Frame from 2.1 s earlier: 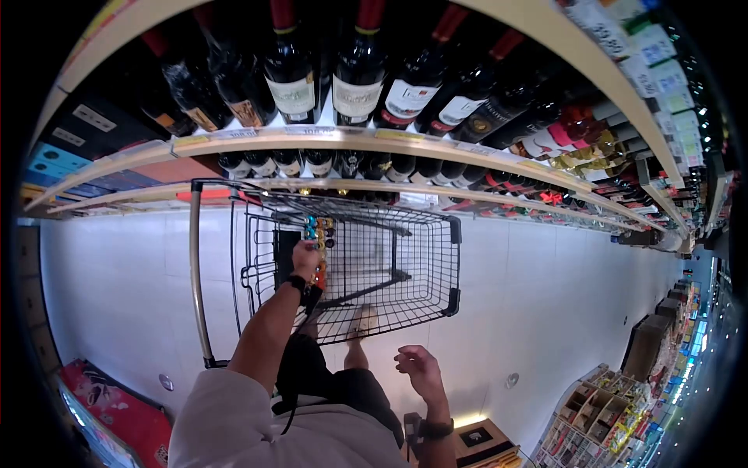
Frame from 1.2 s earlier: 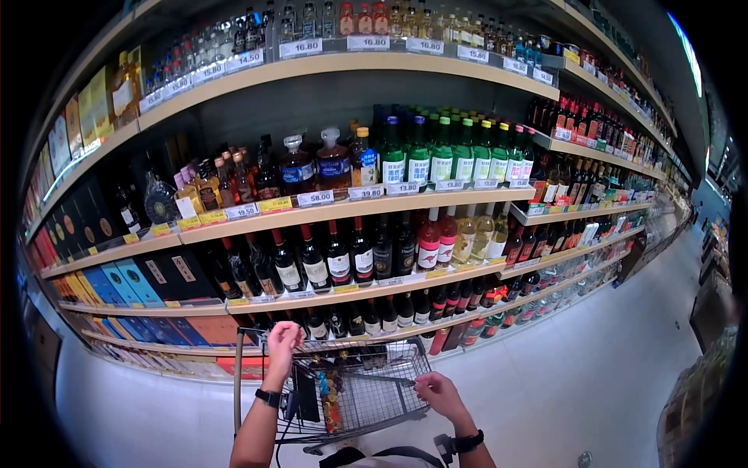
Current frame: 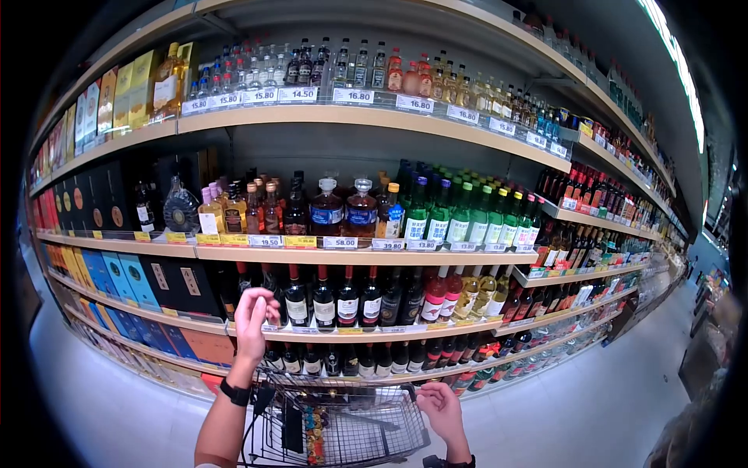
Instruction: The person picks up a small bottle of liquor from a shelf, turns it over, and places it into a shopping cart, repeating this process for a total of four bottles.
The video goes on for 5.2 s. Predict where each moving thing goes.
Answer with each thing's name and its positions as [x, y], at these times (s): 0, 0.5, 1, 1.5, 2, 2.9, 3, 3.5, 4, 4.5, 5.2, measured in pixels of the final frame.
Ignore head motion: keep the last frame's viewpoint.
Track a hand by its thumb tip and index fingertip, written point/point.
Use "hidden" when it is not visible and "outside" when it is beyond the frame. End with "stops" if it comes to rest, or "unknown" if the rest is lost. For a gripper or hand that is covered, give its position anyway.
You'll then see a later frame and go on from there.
mini amber whiskey bottle with black label: [341, 70] [341, 70] [344, 56] [347, 58] [348, 214] [396, 405] [397, 408] [409, 403] [412, 390] [412, 384] [395, 399]
left hand: [261, 298]/[269, 295] [317, 142]/[316, 128] [349, 76]/[347, 68] [347, 35]/[345, 30] [333, 198]/[333, 184] [393, 397]/[391, 386] [395, 399]/[394, 388] [407, 401]/[406, 382] [413, 386]/[409, 371] [405, 372]/[405, 371] [382, 383]/[384, 373]
right hand: [418, 399]/[423, 388] [400, 383]/[406, 373] [415, 394]/[421, 386] [416, 388]/[422, 379] [395, 382]/[402, 365] [405, 424]/[404, 401] [404, 427]/[403, 404] [414, 424]/[411, 403] [422, 407]/[409, 401] [421, 400]/[409, 395] [402, 414]/[402, 399]

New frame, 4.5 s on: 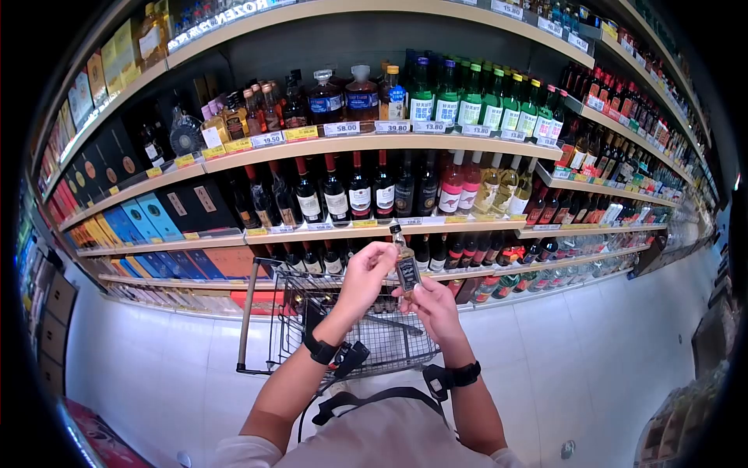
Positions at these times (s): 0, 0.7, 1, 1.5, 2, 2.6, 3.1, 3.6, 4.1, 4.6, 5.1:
mini amber whiskey bottle with black label: [406, 267] [392, 285] [385, 302] [368, 314] [328, 308] [343, 337] [347, 333] [347, 330] [345, 331] [345, 331] hidden
left hand: [396, 251]/[399, 251] [377, 267]/[380, 256] [368, 295]/[367, 286] [362, 310]/[356, 305] [329, 306]/[322, 306] [345, 336]/[340, 335] [348, 332]/[346, 331] [346, 331]/[345, 332] [331, 320]/[328, 320] [320, 286]/[316, 284] [301, 279]/[298, 275]
right hand: [415, 287]/[404, 281] [399, 304]/[401, 287] [403, 306]/[395, 301] [388, 317]/[388, 314] [381, 332]/[382, 331] [369, 346]/[370, 348] [366, 365]/[367, 367] [370, 370]/[369, 371] [376, 342]/[376, 342] [399, 296]/[403, 290] [437, 287]/[439, 278]

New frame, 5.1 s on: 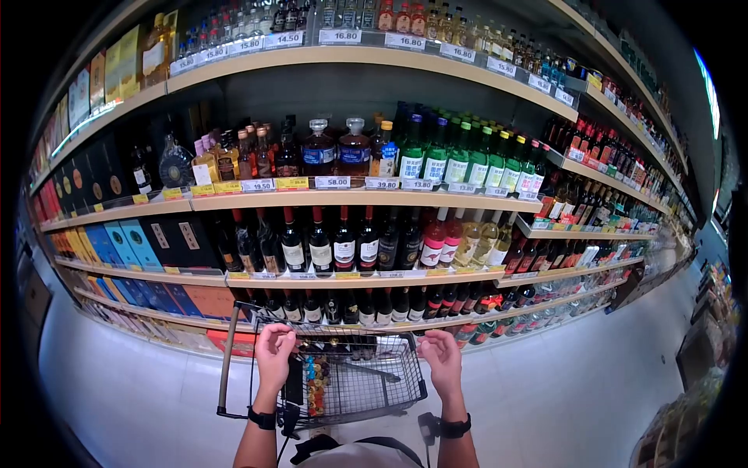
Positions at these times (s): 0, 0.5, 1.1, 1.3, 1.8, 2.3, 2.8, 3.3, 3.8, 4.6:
mini clear liquor bottle with silver cap: [252, 26] [252, 26] [252, 26] [252, 26] [252, 26] [254, 16] outside [287, 130] [350, 252] [434, 298]
left hand: [292, 334]/[289, 330] [276, 335]/[271, 328] [208, 230]/[204, 222] [199, 181]/[196, 174] [226, 61]/[230, 53] [258, 30]/[260, 30] [253, 8]/outside [255, 116]/[270, 95] [344, 246]/[353, 227] [442, 279]/[447, 270]
right hand: [425, 344]/[427, 334] [406, 341]/[410, 330] [339, 293]/[347, 279] [314, 262]/[321, 248] [287, 229]/[295, 215] [320, 256]/[328, 245] [322, 280]/[330, 270] [307, 275]/[320, 254] [343, 288]/[349, 265] [451, 319]/[431, 307]

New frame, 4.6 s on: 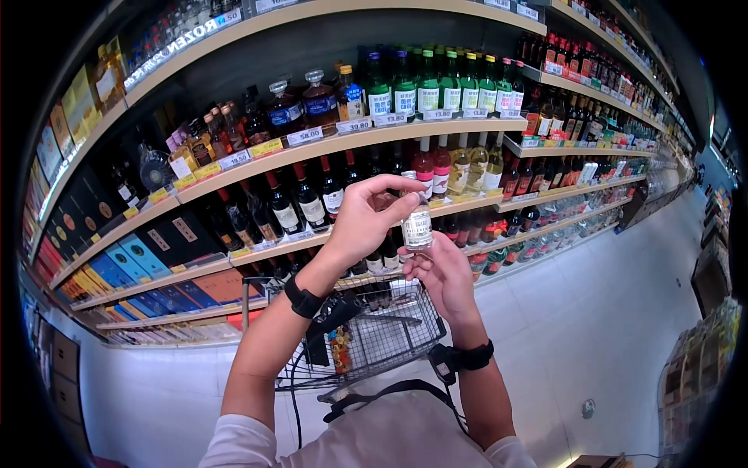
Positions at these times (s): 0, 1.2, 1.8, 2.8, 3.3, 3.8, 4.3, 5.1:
mini clear liquor bottle with silver cap: [416, 222] [416, 245] [361, 287] [317, 302] [334, 340] [347, 340] [346, 340] hidden
left hand: [415, 198]/[420, 189] [406, 230]/[415, 216] [354, 279]/[361, 269] [319, 302]/[319, 300] [337, 334]/[334, 338] [348, 344]/[344, 345] [348, 343]/[343, 342] [326, 319]/[325, 313]
right hand: [436, 240]/[415, 232] [407, 268]/[431, 241] [367, 309]/[363, 286] [372, 324]/[374, 317] [373, 342]/[374, 340] [370, 363]/[370, 362] [375, 361]/[375, 360] [391, 331]/[392, 328]

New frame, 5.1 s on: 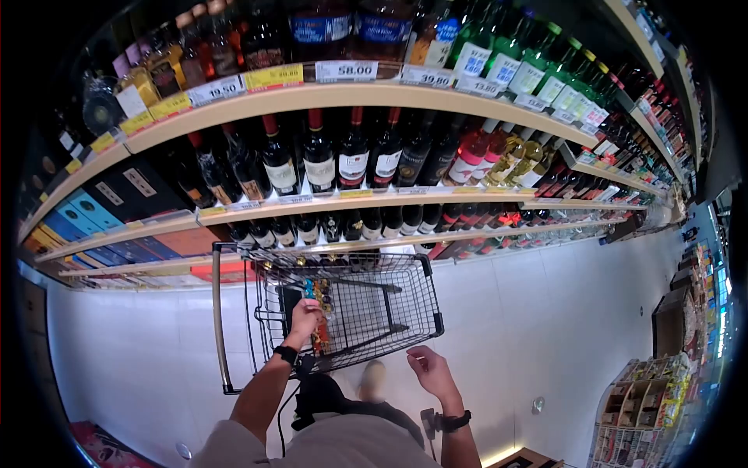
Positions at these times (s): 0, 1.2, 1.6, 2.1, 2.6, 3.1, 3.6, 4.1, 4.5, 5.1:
mini clear liquor bottle with silver cap: hidden hidden hidden hidden hidden hidden hidden hidden [465, 307] [508, 353]
left hand: [319, 311]/[318, 304] [311, 367]/[308, 366] [277, 329]/[270, 327] [151, 154]/[142, 147] unknown
right hand: [411, 358]/[411, 351] [452, 360]/[451, 351] [438, 349]/[438, 338] [413, 336]/[412, 325] [394, 334]/[399, 322] [406, 354]/[408, 344] [409, 348]/[410, 340] [406, 346]/[405, 328] [477, 370]/[473, 305] [525, 366]/[491, 365]

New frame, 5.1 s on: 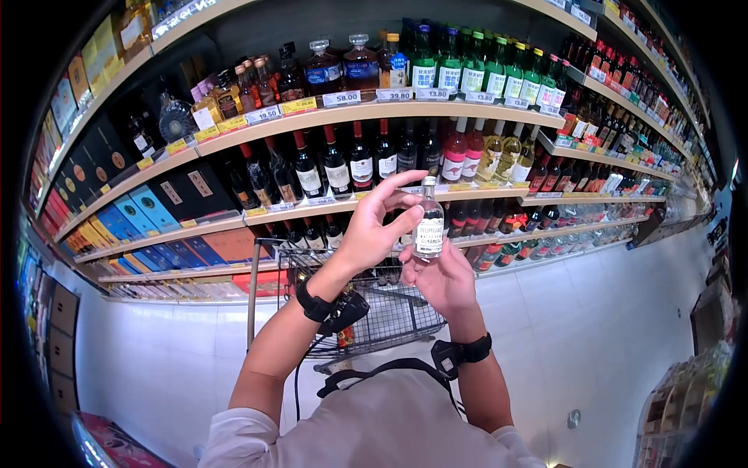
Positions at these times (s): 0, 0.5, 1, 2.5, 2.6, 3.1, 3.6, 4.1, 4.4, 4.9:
mini clear liquor bottle with silver cap: [429, 222] [426, 246] [428, 256] [363, 276] [354, 279] [331, 311] [345, 307] [355, 321] [354, 323] [350, 311]
left hand: [422, 211]/[423, 174] [425, 224]/[427, 208] [422, 227]/[435, 218] [353, 267]/[354, 266] [347, 272]/[347, 273] [327, 310]/[325, 309] [345, 309]/[342, 310] [359, 320]/[356, 321] [352, 324]/[353, 325] [334, 309]/[334, 307]
right hand: [450, 237]/[418, 233] [417, 280]/[439, 246] [415, 289]/[440, 247] [393, 281]/[390, 281] [392, 286]/[391, 286] [388, 302]/[389, 303] [375, 316]/[377, 318] [378, 331]/[379, 332] [387, 337]/[388, 339] [401, 312]/[401, 313]

